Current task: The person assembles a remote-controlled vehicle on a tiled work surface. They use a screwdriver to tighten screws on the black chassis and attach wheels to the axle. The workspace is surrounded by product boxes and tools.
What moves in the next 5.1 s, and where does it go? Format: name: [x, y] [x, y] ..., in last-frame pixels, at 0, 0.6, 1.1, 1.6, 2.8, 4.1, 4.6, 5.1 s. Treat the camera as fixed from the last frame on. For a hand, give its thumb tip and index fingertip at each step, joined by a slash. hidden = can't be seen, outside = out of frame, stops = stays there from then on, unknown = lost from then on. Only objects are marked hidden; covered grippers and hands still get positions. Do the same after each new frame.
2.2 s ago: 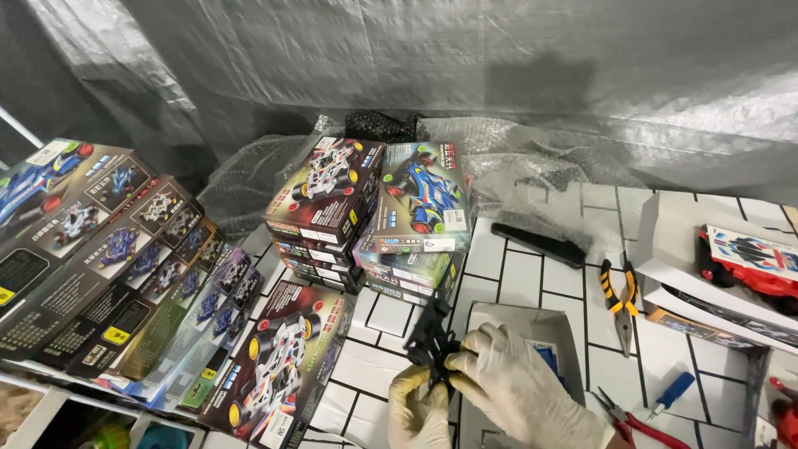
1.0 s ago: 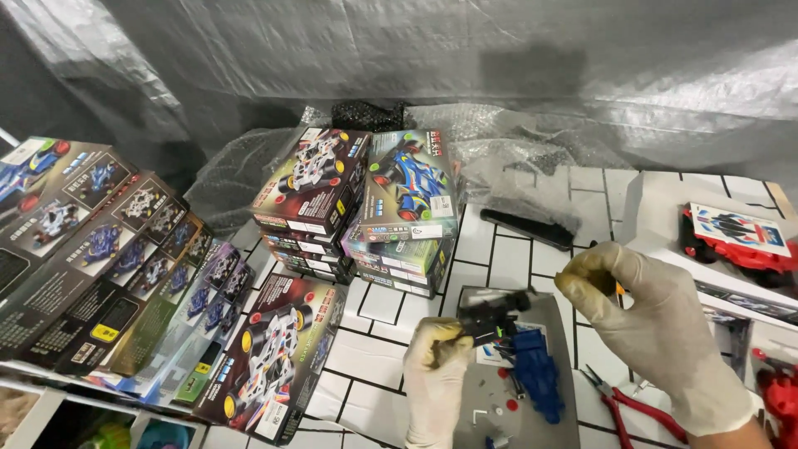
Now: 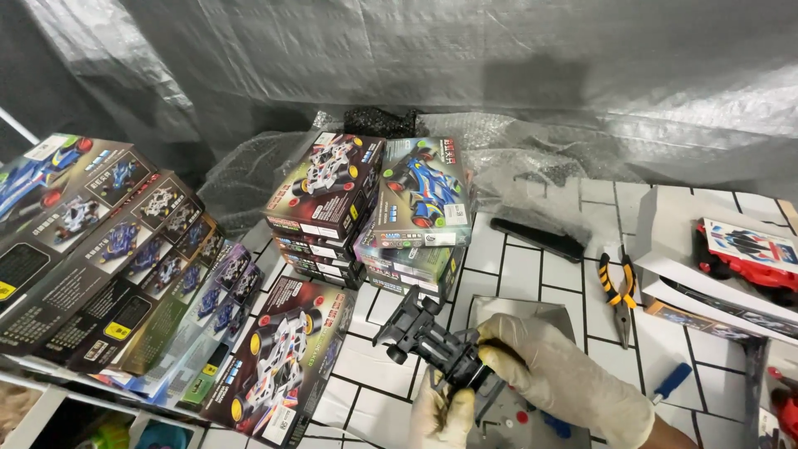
black toy car chassis: [433, 342] [413, 354] [427, 346] [432, 345] [481, 369] [493, 380] [488, 380] [488, 327]
left hand: [470, 387]/[458, 354] [448, 394]/[433, 362] [462, 396]/[444, 360] [454, 393]/[462, 388] [469, 391]/[463, 379] [453, 375]/[446, 346] [460, 372]/[454, 358] [461, 309]/[455, 300]
right hand: [483, 353]/[479, 351] [510, 315]/[506, 316] [476, 353]/[469, 334] [474, 354]/[463, 339] [502, 351]/[482, 316] [494, 355]/[490, 334] [490, 342]/[503, 336] [514, 308]/[526, 300]

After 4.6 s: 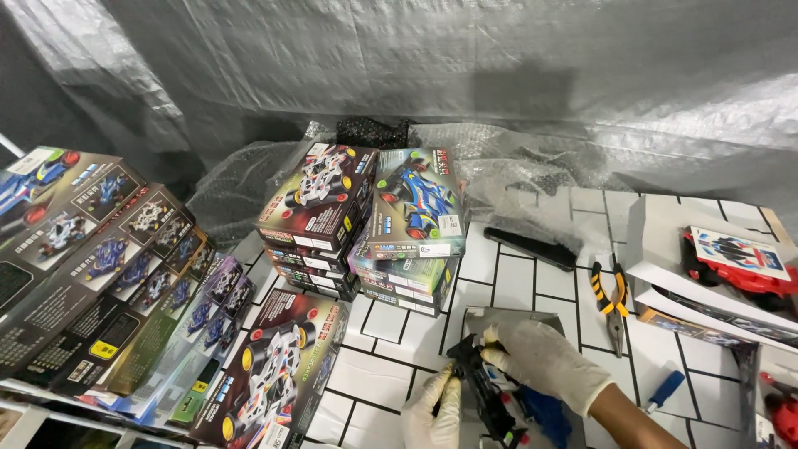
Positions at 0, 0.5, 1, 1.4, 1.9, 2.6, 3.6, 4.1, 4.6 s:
black toy car chassis: [484, 392] [482, 337] [492, 346] [488, 341] stops
black wheel with metal axle: hidden hidden hidden [437, 385] [448, 399] [467, 410] [469, 422] [473, 441] [467, 448]
left hand: [455, 384]/[449, 369] [455, 320]/[449, 310] [474, 348]/[474, 338] [462, 372]/[457, 367] [474, 386]/[468, 383] [483, 406]/[480, 397] [493, 415]/[488, 408] [501, 442]/[486, 425] outside/[487, 438]
right hand: [485, 353]/[497, 347] [509, 319]/[520, 310] [504, 330]/[482, 311] [465, 372]/[455, 354] [488, 377]/[472, 361] [506, 400]/[500, 380] [509, 401]/[496, 389] [504, 406]/[487, 403] [488, 396]/[492, 411]

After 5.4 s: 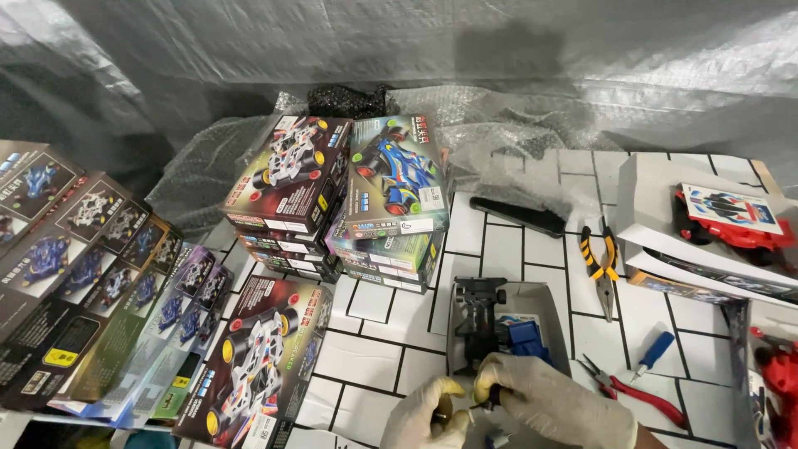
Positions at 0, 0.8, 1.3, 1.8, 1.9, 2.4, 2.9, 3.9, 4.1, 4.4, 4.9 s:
black wheel with metal axle: [443, 415] [450, 396] [476, 406] [453, 406] [451, 404] [457, 398] [463, 391] [495, 413] [490, 414] [450, 395] hidden
small black wheel: hidden hidden hidden hidden hidden hidden [494, 386] [526, 401] [520, 400] [522, 430] [522, 430]
left hand: [462, 418]/[464, 393] [461, 388]/[459, 358] [490, 405]/[471, 347] [479, 403]/[465, 382] [483, 395]/[462, 383] [495, 404]/[493, 361] [481, 398]/[477, 387] [514, 420]/[509, 412] [512, 416]/[508, 407] [465, 386]/[463, 383] [460, 376]/[453, 366]
right hand: [507, 396]/[478, 400] [492, 397]/[471, 362] [489, 397]/[485, 396] [517, 393]/[516, 407] [523, 394]/[511, 408] [497, 413]/[485, 388] [497, 393]/[496, 377] [529, 418]/[528, 390] [546, 419]/[524, 393] [540, 406]/[526, 396] [504, 337]/[507, 321]

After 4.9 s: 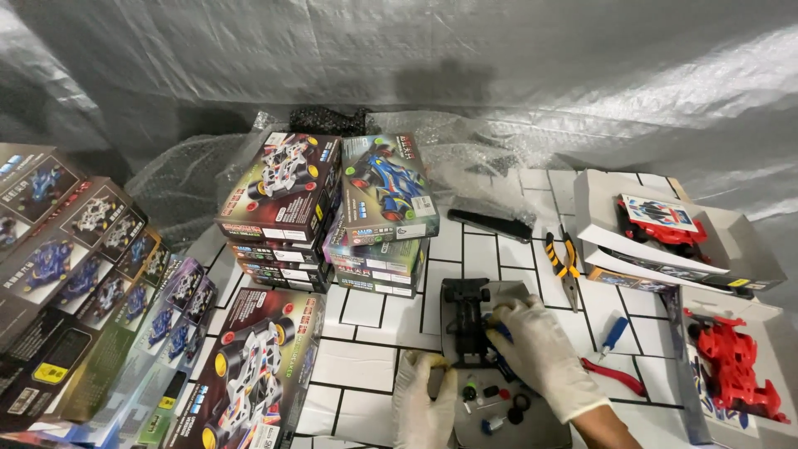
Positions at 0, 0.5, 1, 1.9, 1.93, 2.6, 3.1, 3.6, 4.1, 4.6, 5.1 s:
black toy car chassis: [468, 319] [470, 316] [474, 395] [490, 398] [488, 399] [479, 317] [469, 314] stops
black wheel with metal axle: hidden hidden hidden hidden hidden hidden [434, 377] [452, 384] [482, 374] [489, 389] [494, 403]
left hand: [454, 375]/[446, 366] [444, 368]/[434, 350] [446, 371]/[446, 365] [457, 367]/[458, 361] [456, 367]/[457, 360] [436, 377]/[446, 357] [391, 373]/[444, 341] [465, 384]/[464, 369] [475, 387]/[475, 380] [498, 402]/[492, 393] [508, 401]/[503, 393]
right hand: [491, 335]/[492, 320] [488, 322]/[492, 316] [479, 388]/[468, 347] [520, 343]/[513, 343] [514, 348]/[503, 351] [478, 301]/[480, 294] [478, 345]/[469, 330] [484, 375]/[481, 359] [492, 383]/[491, 368] [515, 396]/[506, 374] [518, 407]/[510, 383]

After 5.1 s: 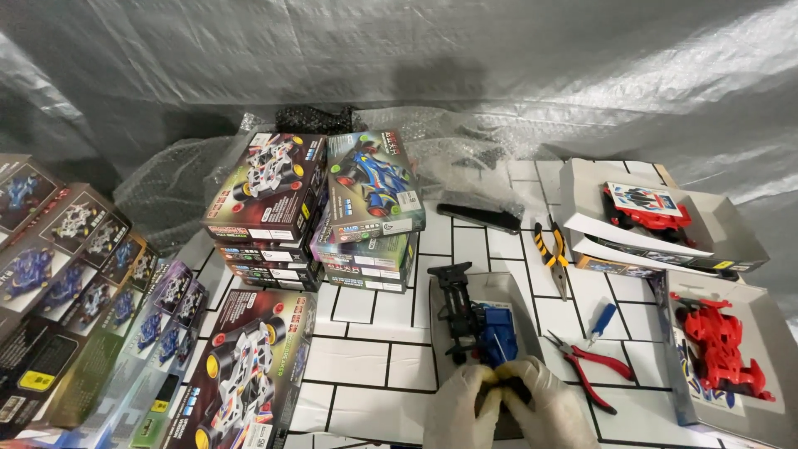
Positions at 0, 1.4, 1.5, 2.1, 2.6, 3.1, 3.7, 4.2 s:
black wheel with metal axle: [484, 393] [481, 387] [481, 387] [445, 386] [448, 386] [450, 385] [454, 388] [470, 397]
left hand: [497, 391]/[493, 383] [502, 392]/[488, 359] [505, 389]/[489, 369] [466, 381]/[449, 379] [455, 374]/[472, 368] [467, 382]/[467, 378] [468, 385]/[469, 379] [487, 394]/[487, 389]
right hand: [507, 396]/[499, 373] [502, 388]/[485, 379] [497, 388]/[480, 383] [492, 387]/[475, 363] [475, 384]/[471, 360] [482, 383]/[485, 369] [488, 386]/[488, 371] [504, 397]/[508, 379]

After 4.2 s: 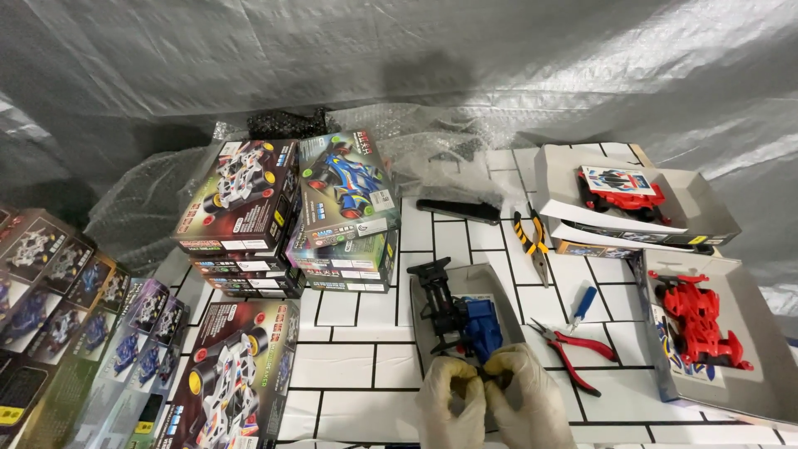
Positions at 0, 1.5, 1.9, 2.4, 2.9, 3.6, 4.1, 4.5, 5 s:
black wheel with metal axle: [456, 393] [410, 378] [391, 388] hidden hidden hidden hidden hidden hidden
left hand: [473, 389]/[472, 384] [422, 363]/[420, 356] [411, 368]/[409, 352] [435, 298]/[425, 267] [448, 305]/[426, 268] [446, 308]/[420, 276] [439, 304]/[424, 278] [433, 305]/[420, 279] [433, 307]/[430, 281]
right hand: [491, 390]/[493, 372] [437, 284]/[429, 274] [438, 287]/[438, 272] [437, 290]/[434, 275] [433, 291]/[424, 269] [433, 300]/[419, 283] [430, 298]/[421, 287] [428, 300]/[422, 282] [433, 304]/[422, 289]

